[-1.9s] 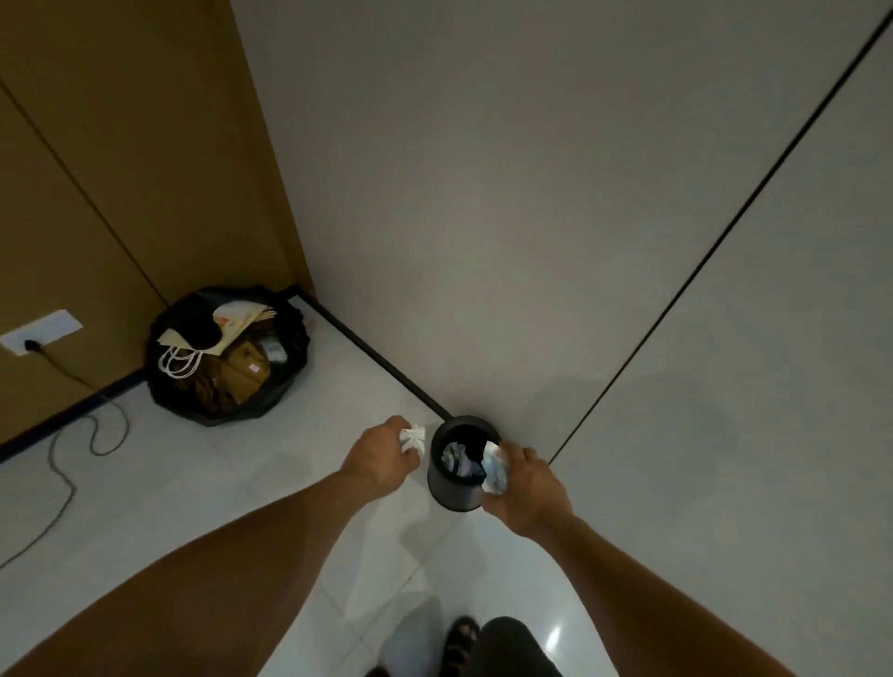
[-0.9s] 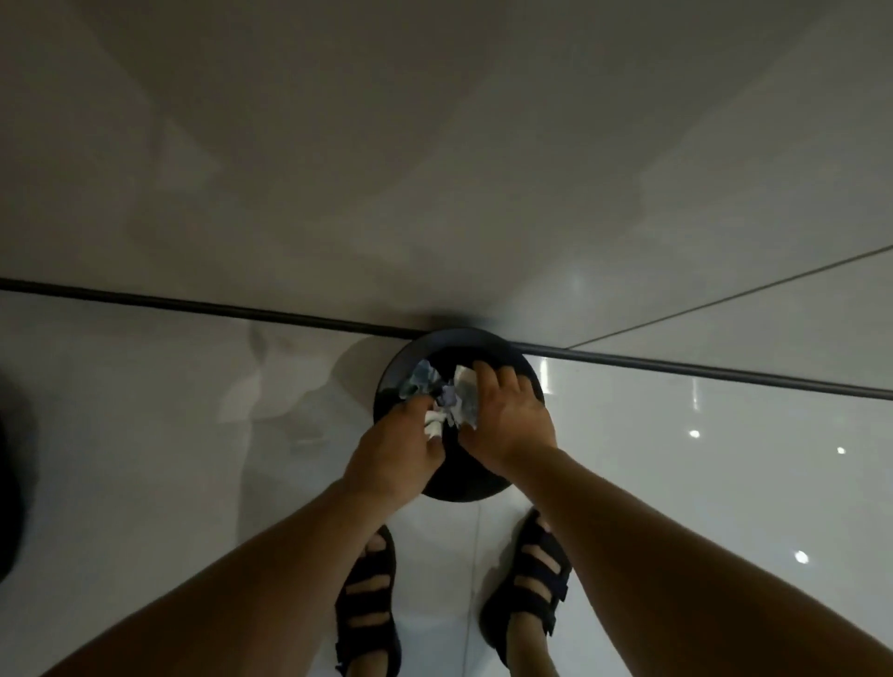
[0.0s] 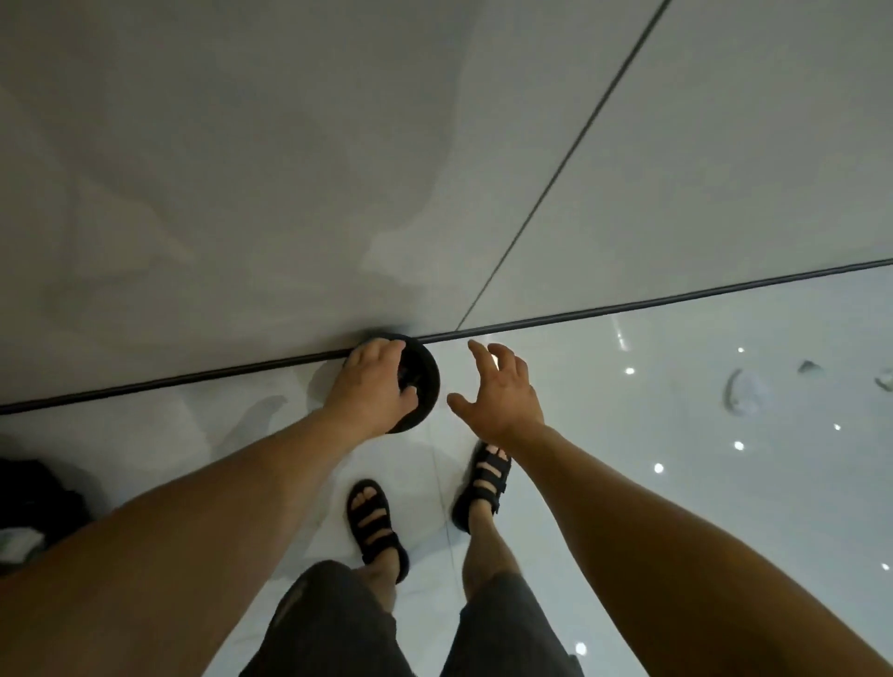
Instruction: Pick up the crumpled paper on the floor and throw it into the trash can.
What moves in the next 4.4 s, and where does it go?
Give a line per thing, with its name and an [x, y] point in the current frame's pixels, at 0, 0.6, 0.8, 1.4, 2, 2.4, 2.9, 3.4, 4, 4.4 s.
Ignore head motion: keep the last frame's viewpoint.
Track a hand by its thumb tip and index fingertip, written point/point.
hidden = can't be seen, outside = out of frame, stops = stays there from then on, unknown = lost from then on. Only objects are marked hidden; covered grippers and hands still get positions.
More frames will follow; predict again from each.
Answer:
small blue and white crumpled paper: [809, 367] [809, 367] [809, 367] [809, 367] [809, 367] [809, 367] [809, 367] [809, 367] [808, 386] [769, 399]
left hand: [414, 385]/[397, 339] [788, 510]/[780, 426] outside outside outside outside outside [857, 376]/[826, 366] [829, 378]/[801, 373] [789, 393]/[773, 389]
right hand: [447, 392]/[475, 338] [867, 581]/outside outside outside outside outside outside [853, 375]/[846, 354] [820, 392]/[807, 372] [793, 404]/[781, 366]

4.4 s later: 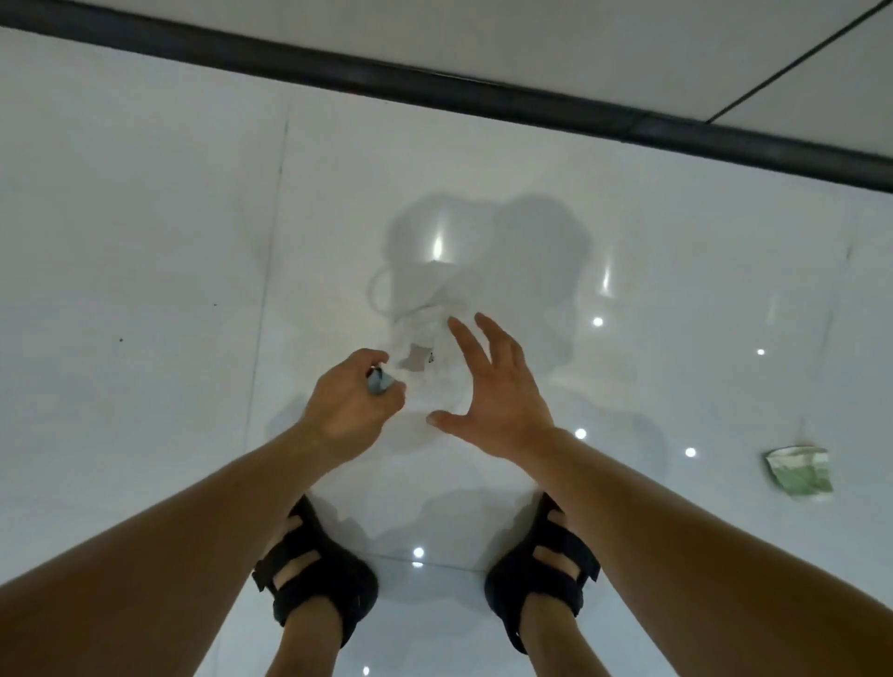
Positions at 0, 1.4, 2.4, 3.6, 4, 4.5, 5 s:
small blue and white crumpled paper: [378, 378] hidden hidden outside hidden hidden hidden
white crumpled tissue: [423, 349] hidden hidden outside outside outside hidden

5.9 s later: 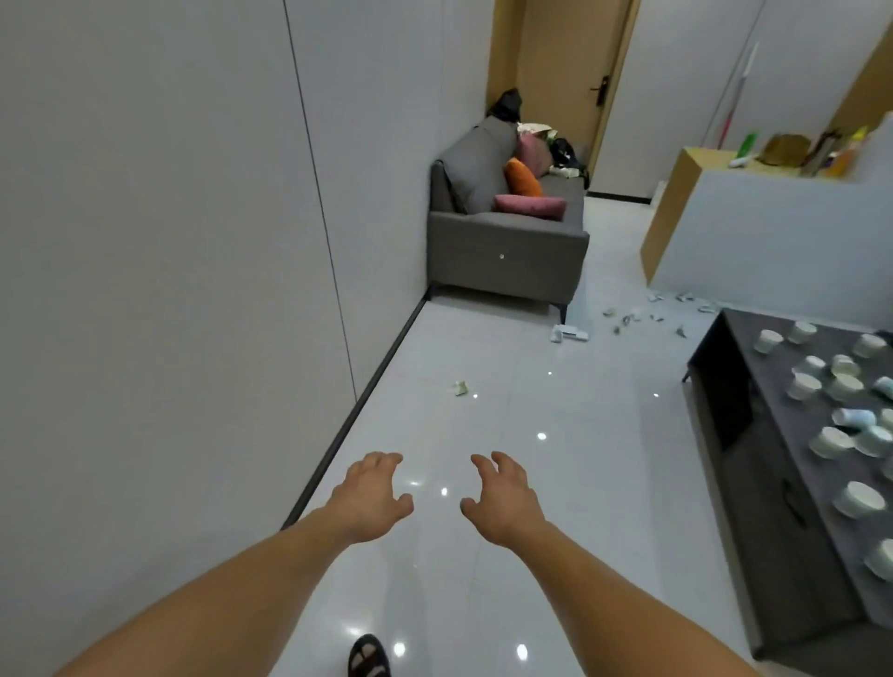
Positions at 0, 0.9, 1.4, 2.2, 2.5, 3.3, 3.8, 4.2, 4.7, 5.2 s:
crushed light blue paper cup: [557, 335] [557, 335] [557, 335] [557, 335] [557, 335] [553, 337] [527, 317] [502, 330] [473, 371] [468, 396]
left hand: [410, 492]/[397, 451] [489, 319]/[482, 306] [537, 274]/[527, 266] [521, 243]/[511, 243] [526, 256]/[516, 257] [538, 336]/[530, 338] [529, 317]/[525, 317] [497, 331]/[498, 330] [469, 373]/[469, 375] [467, 399]/[467, 400]
right hand: [464, 496]/[477, 451] [516, 340]/[531, 322] [561, 283]/[570, 271] [541, 251]/[544, 246] [547, 265]/[546, 264] [558, 338]/[558, 335] [528, 320]/[526, 318] [509, 328]/[502, 324] [473, 365]/[460, 362] [469, 394]/[458, 395]

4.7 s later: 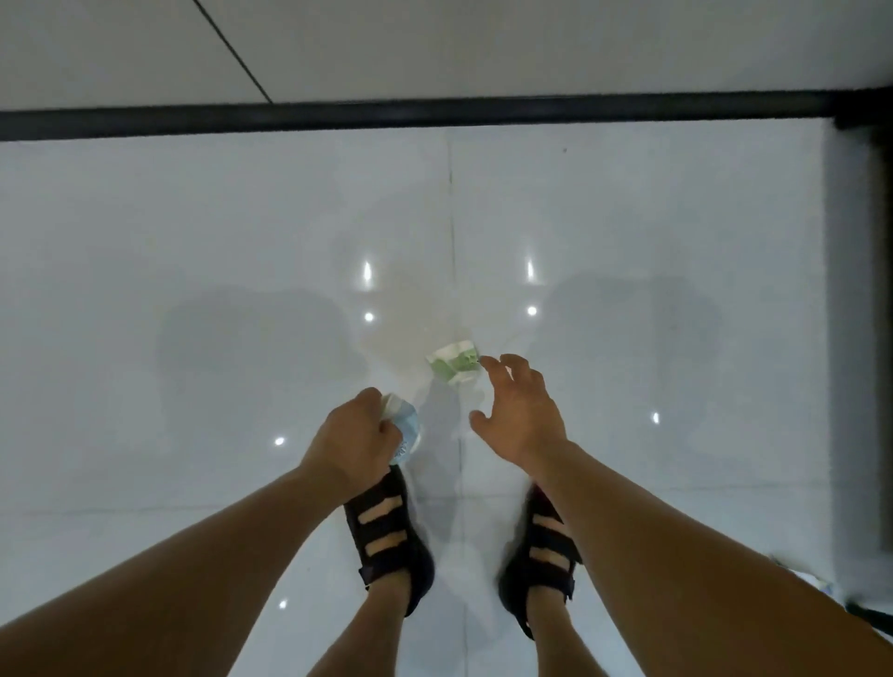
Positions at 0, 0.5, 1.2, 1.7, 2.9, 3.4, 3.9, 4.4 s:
crushed light blue paper cup: [400, 426] [380, 407] hidden hidden hidden hidden hidden outside
crushed green and white paper cup: [455, 362] [438, 375] hidden hidden hidden hidden hidden outside
left hand: [386, 416]/[380, 418] [366, 406]/[364, 407] unknown
right hand: [471, 405]/[487, 351] [438, 391]/[436, 357] unknown

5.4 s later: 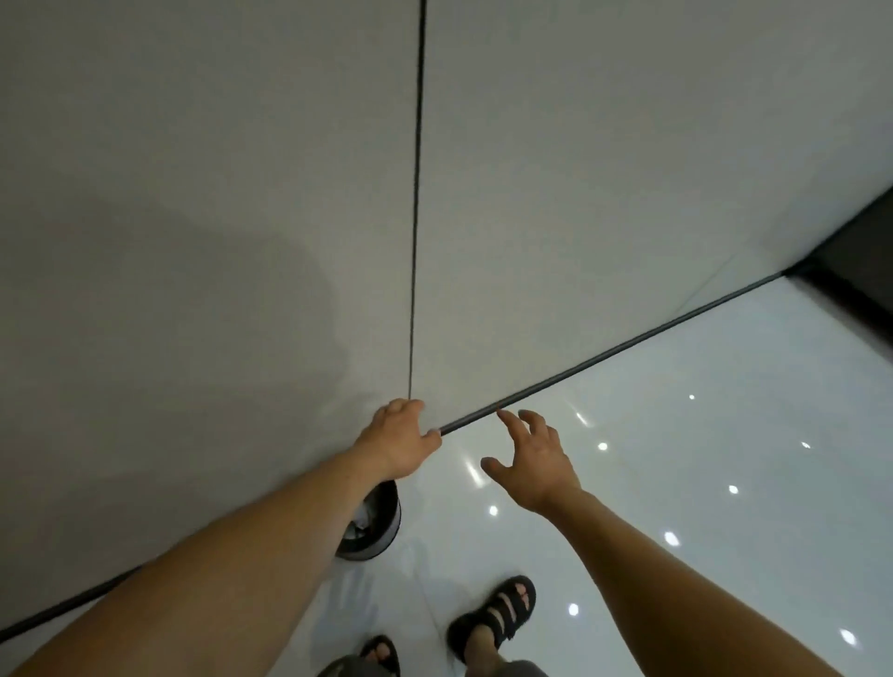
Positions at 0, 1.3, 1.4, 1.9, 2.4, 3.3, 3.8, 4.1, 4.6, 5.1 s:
left hand: [437, 429]/[417, 400] outside outside outside outside outside outside outside outside outside
right hand: [482, 456]/[502, 407] outside outside outside outside outside outside outside outside outside

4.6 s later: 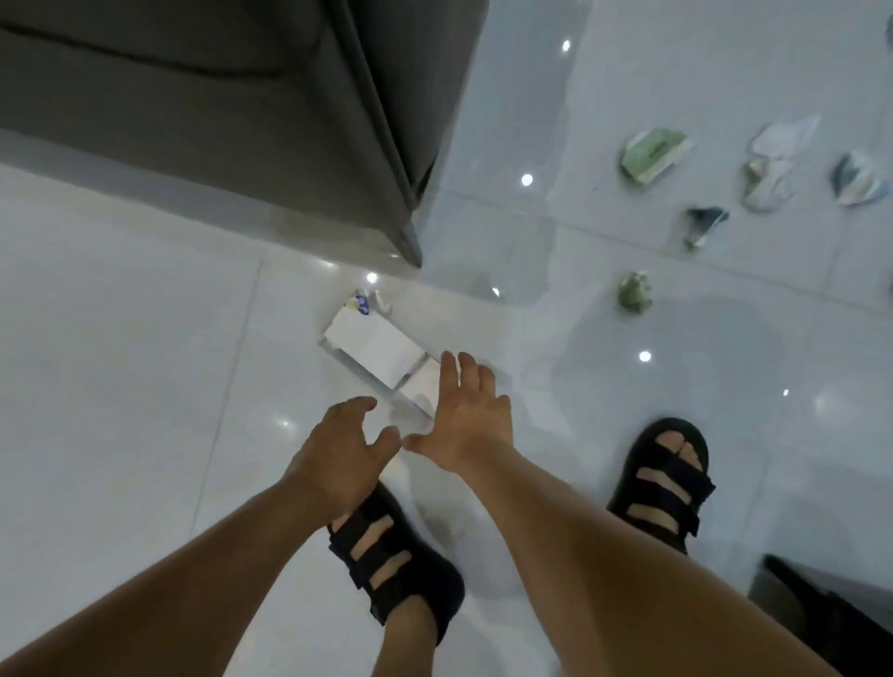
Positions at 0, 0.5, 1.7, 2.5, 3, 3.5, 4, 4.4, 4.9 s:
flattened white carton: [386, 355] [412, 346] [517, 354] hidden hidden hidden hidden hidden hidden
small green crumpled paper ball: [635, 292] [635, 292] [646, 320] hidden hidden hidden hidden hidden hidden
left hand: [393, 421]/[370, 390] [380, 379]/[349, 374] [534, 329]/[484, 315] unknown
right hand: [402, 433]/[450, 345] [432, 424]/[469, 350] [629, 336]/[625, 281] unknown

